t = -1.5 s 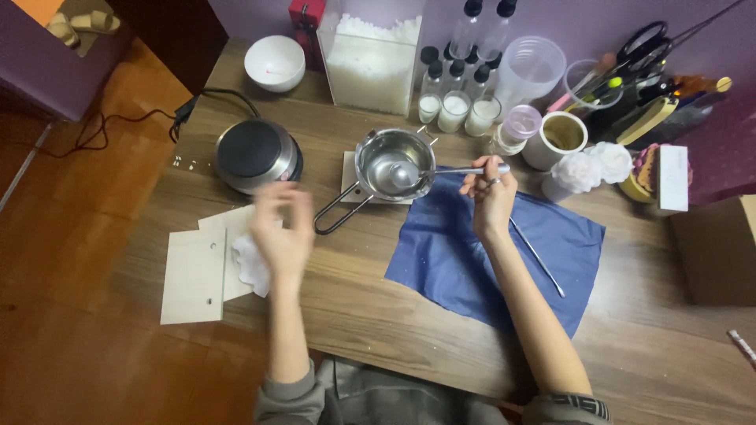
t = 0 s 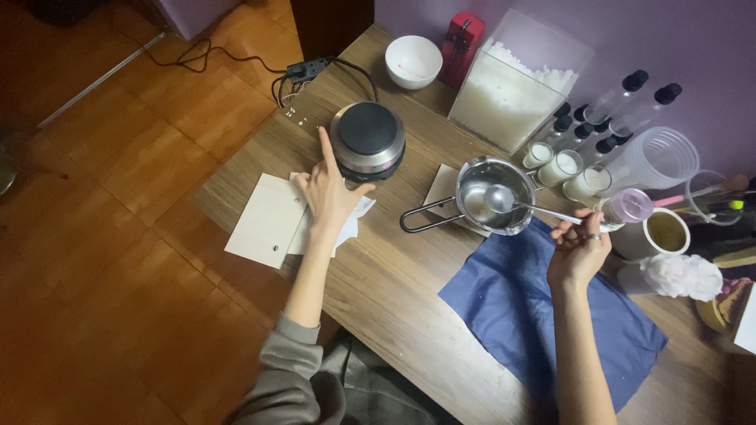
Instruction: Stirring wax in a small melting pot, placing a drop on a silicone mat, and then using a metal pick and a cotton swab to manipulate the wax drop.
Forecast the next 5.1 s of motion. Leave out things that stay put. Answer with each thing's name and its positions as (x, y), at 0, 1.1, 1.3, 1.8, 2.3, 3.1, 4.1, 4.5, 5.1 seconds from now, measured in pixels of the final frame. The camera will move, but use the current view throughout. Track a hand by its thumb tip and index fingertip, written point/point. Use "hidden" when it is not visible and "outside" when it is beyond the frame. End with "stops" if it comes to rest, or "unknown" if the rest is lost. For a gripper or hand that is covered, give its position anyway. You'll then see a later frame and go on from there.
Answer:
long-handled metal spoon: (547, 213) (549, 215) (549, 215) (546, 218) (586, 262) (574, 345) stops
left hand: (370, 192)/(319, 130) (359, 188)/(311, 135) (367, 195)/(318, 133) (369, 190)/(332, 148) (487, 260)/(484, 231) (524, 276)/(531, 279) (513, 268)/(525, 267) (518, 273)/(529, 270) (516, 278)/(530, 275)
right hand: (601, 213)/(578, 213) (605, 216)/(579, 215) (605, 216)/(580, 215) (599, 220)/(576, 218) (655, 268)/(624, 265) (634, 358)/(608, 353) (637, 361)/(611, 355) (642, 363)/(614, 358) (635, 361)/(609, 358)

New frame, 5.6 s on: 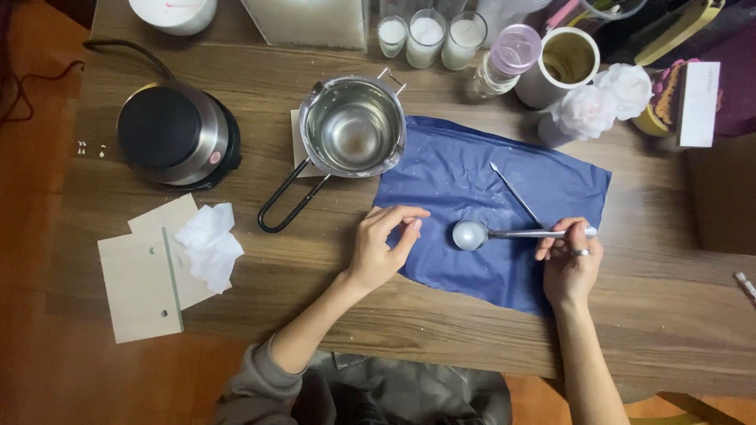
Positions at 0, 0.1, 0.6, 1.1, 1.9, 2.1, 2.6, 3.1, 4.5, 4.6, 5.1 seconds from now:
left hand: (418, 221)/(429, 217) (418, 221)/(428, 217) (323, 233)/(292, 224) (209, 162)/(63, 175) (160, 274)/(146, 283) (335, 295)/(337, 284) (430, 229)/(429, 234) (413, 223)/(411, 231) (416, 225)/(415, 233) stops

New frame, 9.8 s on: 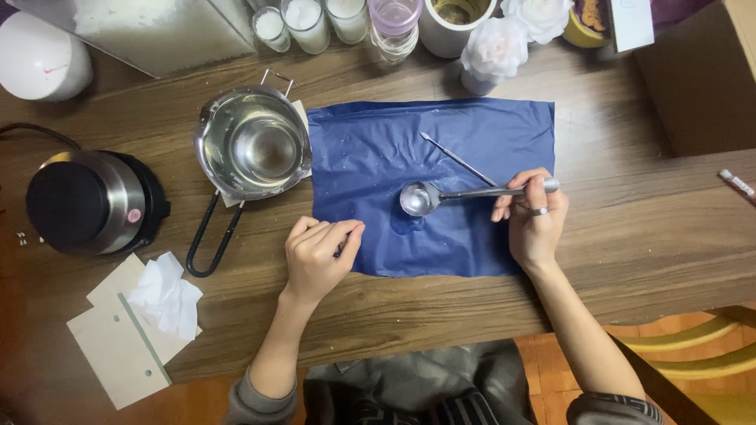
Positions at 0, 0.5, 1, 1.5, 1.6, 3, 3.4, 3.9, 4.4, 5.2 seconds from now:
long-handled metal spoon: (478, 192) (477, 195) (451, 182) (336, 132) (315, 132) (292, 139) stops
thin double-ended metal pick: (472, 169) (472, 169) (472, 169) (472, 169) (472, 169) (472, 172) (471, 166) (498, 154) (509, 162) (523, 188)
left hand: (358, 224)/(359, 231) (358, 224)/(359, 230) (338, 235)/(342, 243) (320, 250)/(323, 263) (319, 252)/(322, 264) (339, 241)/(337, 248) (346, 237)/(343, 246) (351, 235)/(347, 245) stops
right hand: (539, 177)/(511, 186) (536, 176)/(508, 187) (515, 151)/(488, 165) (381, 93)/(366, 108) (355, 93)/(342, 110) (465, 177)/(474, 172) (470, 167)/(477, 168) (491, 153)/(488, 143) (491, 165)/(488, 168) (485, 194)/(498, 197)

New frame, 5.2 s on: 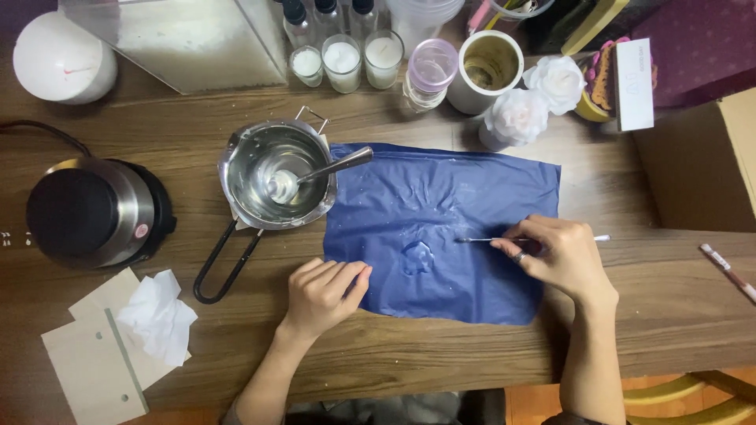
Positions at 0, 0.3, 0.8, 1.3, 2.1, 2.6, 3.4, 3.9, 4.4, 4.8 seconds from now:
thin double-ended metal pick: (532, 240) (530, 240) (535, 237) (518, 249) (512, 249) (507, 251) (512, 242) (514, 233) (511, 227) (501, 243)
left hand: (367, 267)/(362, 275) (366, 267)/(363, 274) (366, 265)/(363, 272) (352, 250)/(362, 236) (360, 253)/(368, 241) (363, 254)/(366, 243) (349, 248)/(363, 242) (339, 248)/(351, 236) (363, 259)/(368, 255) (357, 254)/(365, 249)
right hand: (496, 242)/(508, 246) (494, 245)/(506, 246) (496, 240)/(506, 242) (486, 249)/(495, 253) (476, 257)/(482, 258) (472, 257)/(478, 259) (481, 244)/(488, 248) (485, 229)/(490, 236) (490, 218)/(491, 221) (474, 235)/(479, 238)

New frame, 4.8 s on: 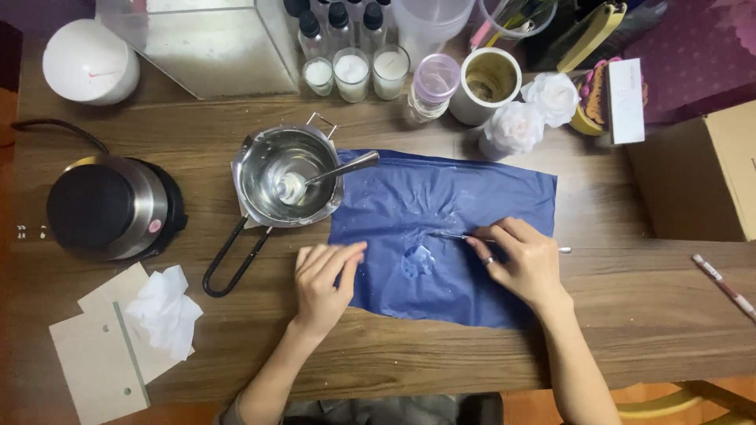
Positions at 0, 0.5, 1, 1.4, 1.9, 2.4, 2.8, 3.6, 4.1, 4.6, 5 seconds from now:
left hand: (360, 251)/(369, 246) (380, 263)/(384, 256) (381, 262)/(384, 247) (381, 263)/(384, 247) (380, 263)/(383, 248) (374, 262)/(380, 256) (368, 258)/(378, 254) (374, 257)/(382, 255) (337, 249)/(356, 241) (283, 190)/(298, 186) (269, 174)/(289, 166)
right hand: (473, 237)/(478, 239) (469, 239)/(477, 243) (465, 241)/(468, 243) (463, 239)/(468, 242) (466, 239)/(470, 241) (478, 245)/(488, 249) (471, 255)/(482, 257) (474, 253)/(483, 255) (485, 231)/(488, 233) stops

